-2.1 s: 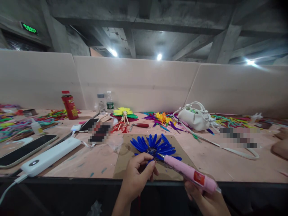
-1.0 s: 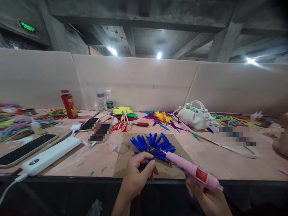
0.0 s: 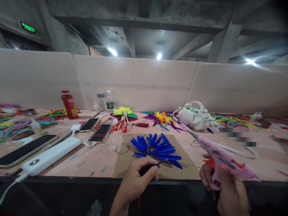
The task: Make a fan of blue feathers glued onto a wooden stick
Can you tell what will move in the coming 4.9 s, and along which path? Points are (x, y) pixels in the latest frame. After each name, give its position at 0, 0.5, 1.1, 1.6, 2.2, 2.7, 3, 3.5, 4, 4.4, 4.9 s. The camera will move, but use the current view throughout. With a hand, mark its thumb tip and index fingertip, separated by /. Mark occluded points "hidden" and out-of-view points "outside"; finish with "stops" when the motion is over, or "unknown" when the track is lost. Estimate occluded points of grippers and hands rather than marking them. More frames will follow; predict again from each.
pink hot glue gun: (223, 159) (207, 147) stops
blue feather fan on a wooden stick: (152, 149) (152, 149) (152, 149) (152, 149) (152, 143) (156, 150) (155, 153) (157, 157) (157, 158) stops
single blue feather: (158, 163) (153, 159) (175, 190) (171, 169) (193, 176) (194, 163) (172, 143) (166, 140) (164, 141) (161, 142) (157, 140)
left hand: (156, 165)/(159, 165) (155, 160)/(155, 158) (164, 178)/(178, 184) (147, 153)/(149, 146) (147, 153)/(137, 138) (152, 161)/(140, 142) (153, 161)/(148, 170) (156, 164)/(154, 171) (156, 166)/(151, 174) (157, 167)/(152, 169) (156, 164)/(152, 161)
right hand: (218, 164)/(205, 162) (203, 149)/(202, 153) (196, 171)/(193, 174) (169, 184)/(168, 170) (191, 180)/(185, 176) (191, 162)/(188, 161) (169, 144)/(166, 144) (163, 139)/(166, 139) (160, 140)/(163, 142) (158, 141)/(161, 143) (157, 136)/(159, 136)

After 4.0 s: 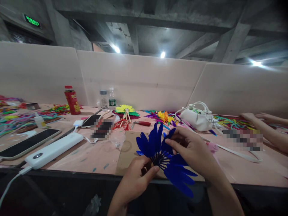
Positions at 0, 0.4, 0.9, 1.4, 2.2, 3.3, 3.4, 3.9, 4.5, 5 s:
blue feather fan on a wooden stick: (161, 157) (159, 157) (160, 159) (160, 158) (158, 149) (172, 159) (170, 159) (168, 159) (167, 158) (161, 155)
single blue feather: (168, 140) (165, 141) (162, 139) (160, 137) hidden hidden hidden hidden hidden hidden
left hand: (159, 165)/(153, 172) (161, 166)/(155, 167) (159, 163)/(155, 159) (158, 162)/(153, 158) (162, 157)/(158, 155) (167, 171)/(163, 160) (161, 165)/(156, 157) (157, 160)/(159, 157) (156, 160)/(154, 156) (154, 158)/(152, 155)
right hand: (165, 139)/(168, 141) (162, 140)/(165, 142) (162, 135)/(164, 135) (161, 131)/(163, 134) (181, 185)/(175, 180) (170, 162)/(167, 155) (167, 163)/(165, 157) (163, 164)/(161, 159) stops

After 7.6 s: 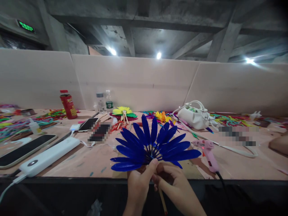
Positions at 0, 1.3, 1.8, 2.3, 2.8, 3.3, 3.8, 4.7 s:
blue feather fan on a wooden stick: (152, 151) (154, 142) (146, 143) (145, 144) (148, 145) (149, 144) (153, 146) (152, 145)
left hand: (156, 158)/(155, 162) (157, 158)/(153, 155) (148, 153)/(146, 154) (148, 152)/(147, 153) (149, 152)/(147, 149) (150, 153)/(147, 149) (153, 156)/(150, 154) (154, 158)/(150, 156)
right hand: (150, 174)/(152, 183) (154, 173)/(151, 172) (150, 175)/(141, 175) (156, 165)/(152, 162) (164, 156)/(161, 154) (165, 156)/(163, 152) (159, 158)/(158, 155) (166, 156)/(164, 154)

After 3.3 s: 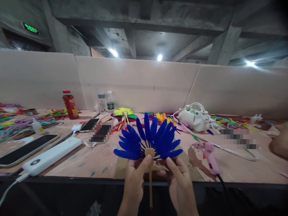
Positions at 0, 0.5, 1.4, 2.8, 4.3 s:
left hand: (151, 154)/(148, 150) (154, 157)/(151, 155) (155, 159)/(151, 157) (151, 155)/(145, 155) (147, 157)/(142, 154)
right hand: (166, 157)/(163, 153) (160, 159)/(159, 156) (167, 157)/(165, 155) (171, 153)/(172, 154) (148, 182)/(147, 185)

